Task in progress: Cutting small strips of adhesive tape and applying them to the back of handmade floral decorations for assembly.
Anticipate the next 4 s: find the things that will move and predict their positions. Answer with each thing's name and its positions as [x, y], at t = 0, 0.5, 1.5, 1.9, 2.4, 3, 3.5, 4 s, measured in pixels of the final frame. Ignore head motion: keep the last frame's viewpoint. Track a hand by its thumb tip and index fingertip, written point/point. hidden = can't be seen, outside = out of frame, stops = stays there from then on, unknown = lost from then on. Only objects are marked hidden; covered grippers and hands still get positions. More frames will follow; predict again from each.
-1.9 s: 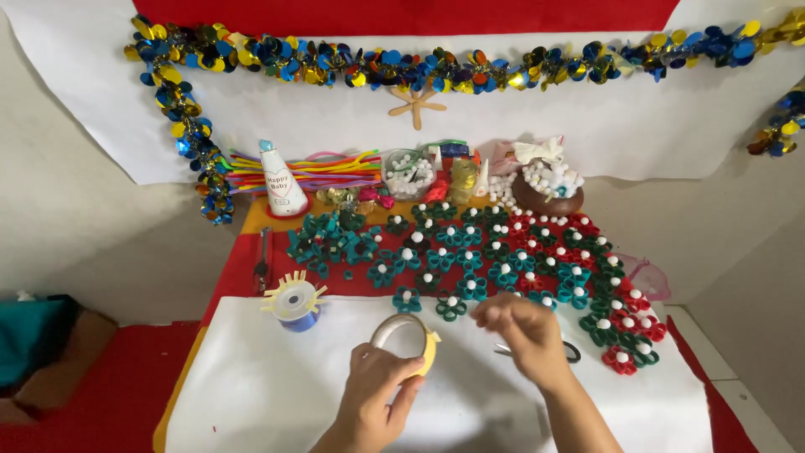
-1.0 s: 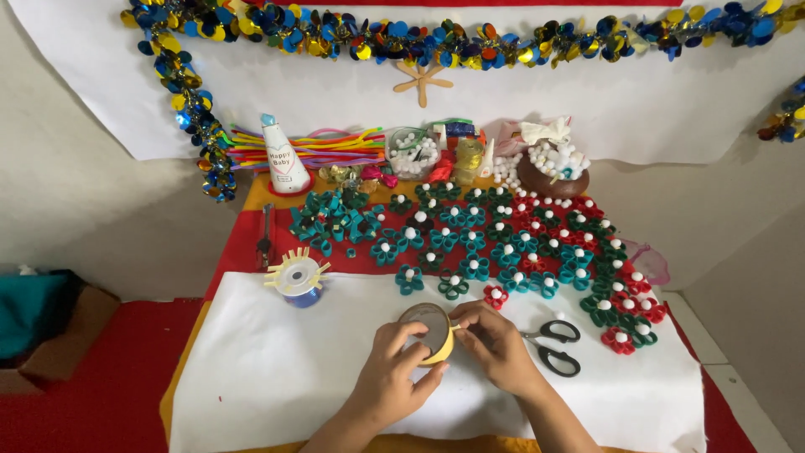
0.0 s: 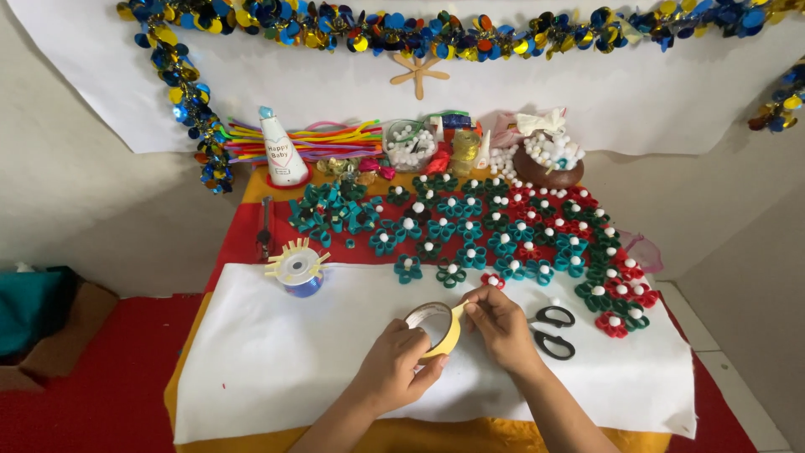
left hand: [443, 356]/[418, 362] [445, 363]/[416, 368] [433, 372]/[410, 374] stops
right hand: [469, 304]/[465, 308] [475, 296]/[472, 302] [482, 310]/[476, 308] [482, 314]/[475, 309] [473, 314]/[473, 308] [473, 316]/[472, 309] [474, 315]/[471, 307] [473, 326]/[452, 298]

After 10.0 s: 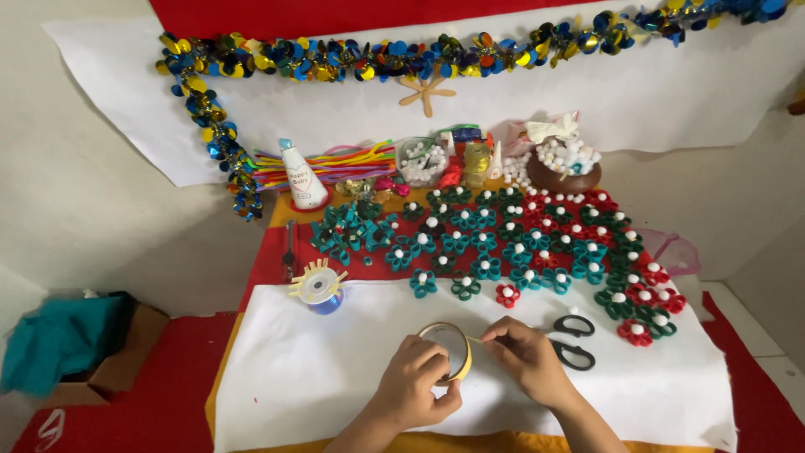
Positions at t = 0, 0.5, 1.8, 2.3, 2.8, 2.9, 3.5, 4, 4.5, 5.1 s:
roll of yellow adhesive tape: [444, 351] [468, 364] [438, 351] [433, 351] stops
black-handled scissors: [565, 340] [565, 340] [565, 340] [562, 335] [557, 339] [555, 338] [502, 332] [484, 326] [473, 327] [469, 327]
left hand: [455, 383]/[438, 384] [487, 387]/[492, 339] [450, 344]/[429, 316] [439, 341]/[426, 320] [435, 339]/[417, 315] stops
right hand: [490, 343]/[482, 343] [495, 348]/[488, 348] [501, 345]/[493, 347] [591, 347]/[585, 326] [574, 347]/[570, 326] [575, 348]/[568, 327] [504, 364]/[513, 325] [484, 357]/[500, 313] [471, 357]/[494, 320] [469, 352]/[487, 319]

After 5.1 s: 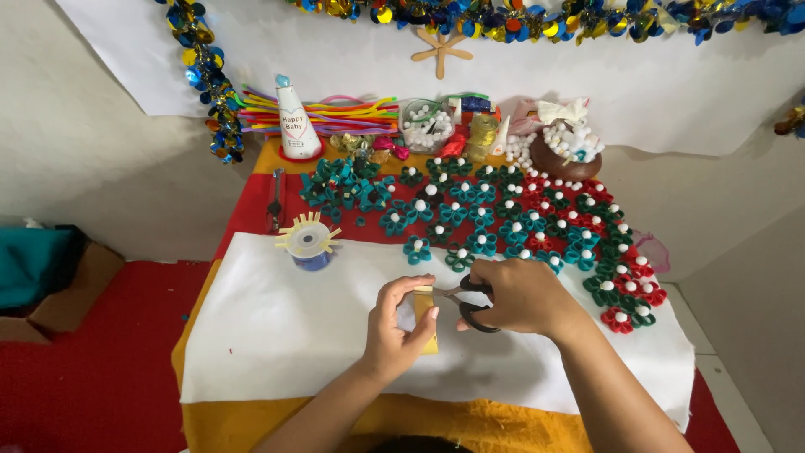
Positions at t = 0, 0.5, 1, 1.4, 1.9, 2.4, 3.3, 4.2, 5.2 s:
roll of yellow adhesive tape: [425, 320] [425, 319] [424, 321] [424, 324] [425, 317] [433, 320] [363, 280] [322, 295] [343, 299]
black-handled scissors: [463, 299] [463, 299] [463, 298] [469, 299] [472, 292] [490, 283] [506, 285] [516, 320] [492, 331]
small cut strip of tape: hidden hidden hidden hidden [429, 282] [448, 260] [457, 255] [462, 281] [450, 322]
left hand: [433, 309]/[421, 282] [433, 309]/[421, 281] [433, 309]/[421, 282] [433, 310]/[422, 281] [440, 319]/[408, 272] [458, 342]/[433, 288] [364, 292]/[389, 269] [403, 299]/[391, 284] [444, 317]/[444, 320]
right hand: [462, 324]/[483, 293] [463, 323]/[485, 290] [466, 320]/[484, 289] [469, 314]/[486, 290] [475, 310]/[497, 289] [482, 299]/[510, 282] [488, 294]/[520, 284] [497, 327]/[510, 316] [501, 356]/[502, 352]

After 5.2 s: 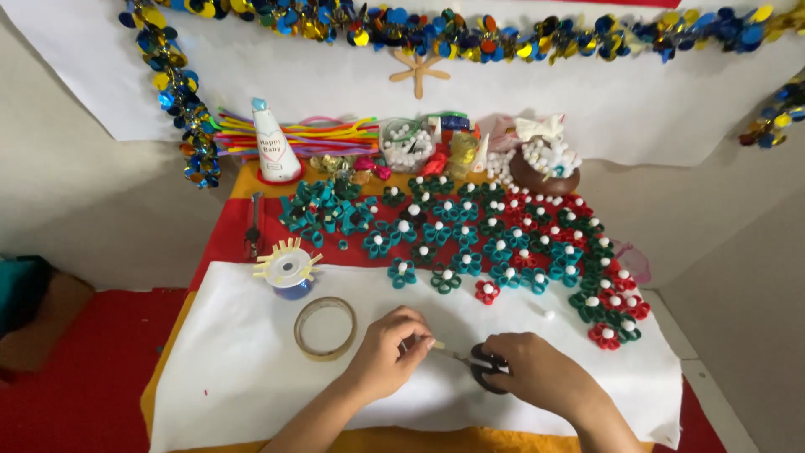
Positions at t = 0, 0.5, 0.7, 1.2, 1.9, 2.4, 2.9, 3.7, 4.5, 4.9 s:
black-handled scissors: [477, 364] [514, 352] stops
small cut strip of tape: [438, 345] [433, 338] [445, 348] [451, 355] [443, 348] [437, 338] [436, 331] [435, 336] [438, 337] [444, 335]
left hand: [431, 340]/[431, 344] [427, 334]/[425, 341] [437, 345]/[420, 354] [443, 353]/[412, 363] [435, 347]/[417, 359] [430, 337]/[423, 352] [426, 328]/[426, 343] [430, 337]/[427, 348] [431, 339]/[431, 347] [437, 354]/[438, 344]
right hand: [490, 377]/[491, 373] [513, 356]/[518, 348] [490, 351]/[491, 339] [470, 347]/[467, 349] [454, 350]/[451, 339] [447, 348]/[444, 343] [453, 343]/[449, 343] [444, 343]/[438, 336] [449, 339]/[444, 335] [450, 337]/[451, 327]

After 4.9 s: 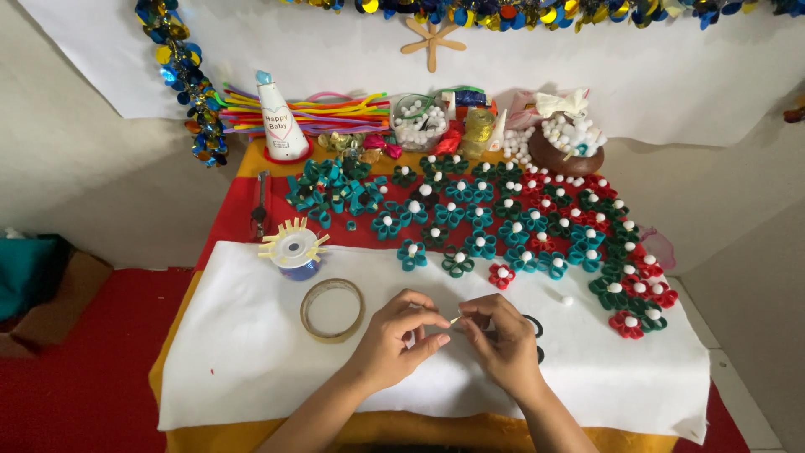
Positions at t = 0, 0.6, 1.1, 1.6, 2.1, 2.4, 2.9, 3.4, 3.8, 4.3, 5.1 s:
right hand: [461, 321]/[462, 311] [459, 324]/[462, 319] [456, 324]/[456, 321] [456, 326]/[452, 323] [458, 326]/[451, 324] [454, 328]/[452, 324] [454, 328]/[457, 325] [454, 328]/[455, 327] [454, 328]/[454, 326] [455, 329]/[455, 326] [455, 327]/[448, 322]

